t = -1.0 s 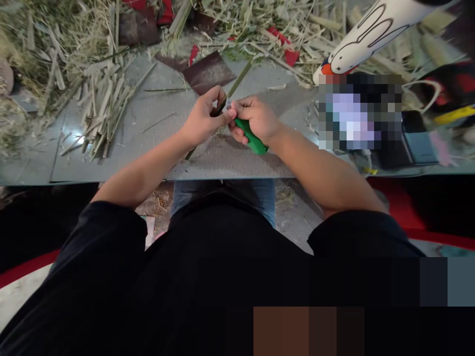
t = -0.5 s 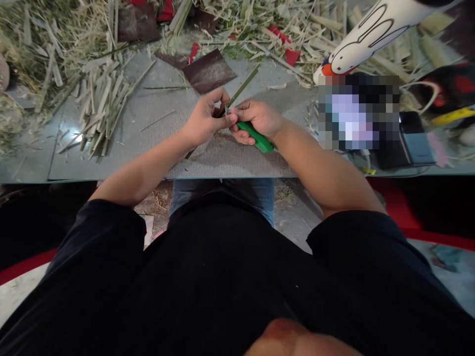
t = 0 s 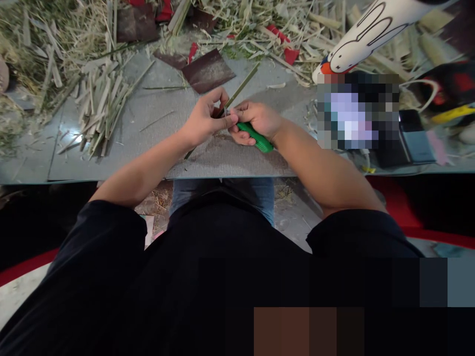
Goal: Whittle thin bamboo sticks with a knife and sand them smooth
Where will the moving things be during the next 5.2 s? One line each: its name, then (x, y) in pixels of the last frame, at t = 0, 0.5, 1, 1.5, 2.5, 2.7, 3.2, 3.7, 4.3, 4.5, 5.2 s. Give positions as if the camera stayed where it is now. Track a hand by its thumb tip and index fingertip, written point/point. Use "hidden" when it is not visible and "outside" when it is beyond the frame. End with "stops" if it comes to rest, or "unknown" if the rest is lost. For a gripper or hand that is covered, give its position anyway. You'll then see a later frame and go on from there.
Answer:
green-handled knife: (252, 133) (249, 134) (250, 136) (251, 137) (249, 123) (251, 123) (248, 136) (248, 134) (250, 123) (249, 133) (249, 134)
right hand: (223, 100)/(234, 129) (223, 90)/(232, 119) (220, 96)/(230, 123) (218, 99)/(232, 128) (230, 82)/(237, 111) (232, 82)/(238, 112) (219, 108)/(233, 132) (219, 99)/(231, 125) (229, 81)/(236, 115) (221, 98)/(236, 125) (223, 98)/(231, 128)

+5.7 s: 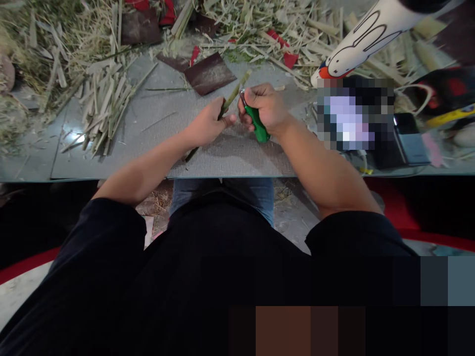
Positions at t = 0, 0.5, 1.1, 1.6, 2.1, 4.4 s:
green-handled knife: (255, 118) (253, 125) (259, 112) (251, 132) (246, 132) (249, 134)
left hand: (242, 114)/(220, 116) (246, 122)/(222, 117) (228, 113)/(220, 106) (243, 119)/(225, 110) (245, 113)/(223, 115) (247, 114)/(224, 116)
right hand: (237, 83)/(242, 112) (228, 94)/(239, 120) (242, 78)/(245, 105) (225, 101)/(234, 128) (223, 102)/(231, 126) (221, 105)/(231, 126)

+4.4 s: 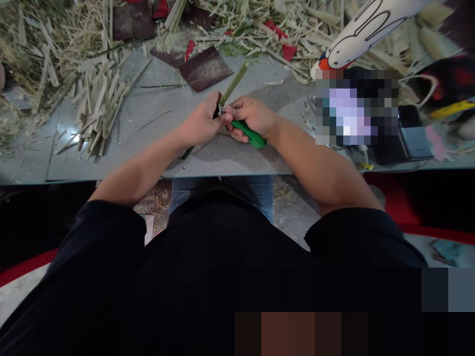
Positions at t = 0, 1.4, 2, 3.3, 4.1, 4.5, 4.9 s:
left hand: (244, 111)/(221, 112) (235, 113)/(219, 110) (229, 102)/(215, 107) (244, 116)/(219, 114) (240, 114)/(221, 116) (239, 109)/(222, 114) (238, 106)/(220, 117)
right hand: (217, 102)/(228, 123) (218, 96)/(230, 124) (225, 82)/(232, 108) (219, 101)/(230, 124) (216, 101)/(228, 124) (218, 91)/(228, 120) (216, 94)/(228, 118)

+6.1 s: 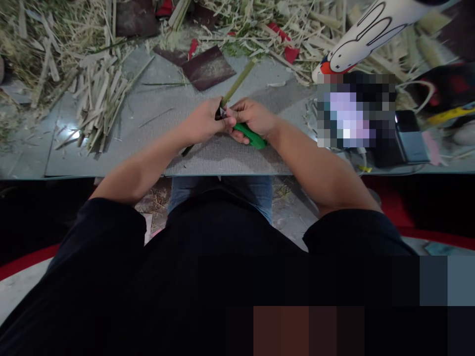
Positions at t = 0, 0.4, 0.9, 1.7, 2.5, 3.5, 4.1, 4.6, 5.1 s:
thin green bamboo stick: (222, 104) (221, 106) (221, 106) (228, 97) (224, 96) (232, 92) (230, 98) (227, 100) (230, 97)
green-handled knife: (248, 133) (247, 133) (250, 113) (253, 112) (252, 112) (250, 124) (248, 126) (246, 127) (250, 124)
left hand: (245, 124)/(222, 118) (243, 123)/(222, 116) (233, 116)/(221, 112) (228, 96)/(220, 107) (225, 92)/(219, 102) (236, 104)/(219, 102) (240, 106)/(222, 105) (243, 101)/(220, 108) (232, 109)/(224, 104)
right hand: (218, 104)/(230, 127) (218, 101)/(232, 128) (231, 77)/(239, 100) (229, 81)/(240, 99) (234, 77)/(236, 99) (229, 84)/(233, 119) (220, 98)/(230, 120) (224, 88)/(231, 121) (226, 88)/(232, 117)

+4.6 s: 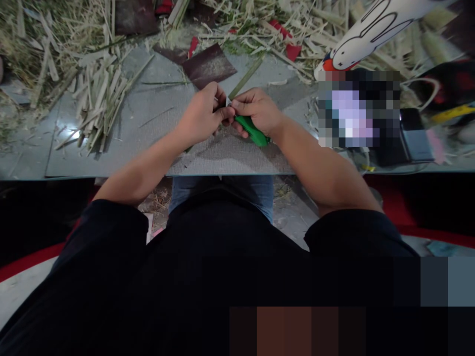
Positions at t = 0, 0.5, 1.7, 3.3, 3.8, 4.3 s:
left hand: (244, 99)/(221, 107) (233, 108)/(225, 103) (241, 103)/(214, 104) (237, 99)/(213, 103) (241, 103)/(215, 104) (238, 109)/(218, 106)
right hand: (226, 86)/(232, 120) (227, 87)/(233, 116) (216, 98)/(230, 116) (219, 87)/(230, 116) (217, 94)/(228, 117) (217, 93)/(229, 119)

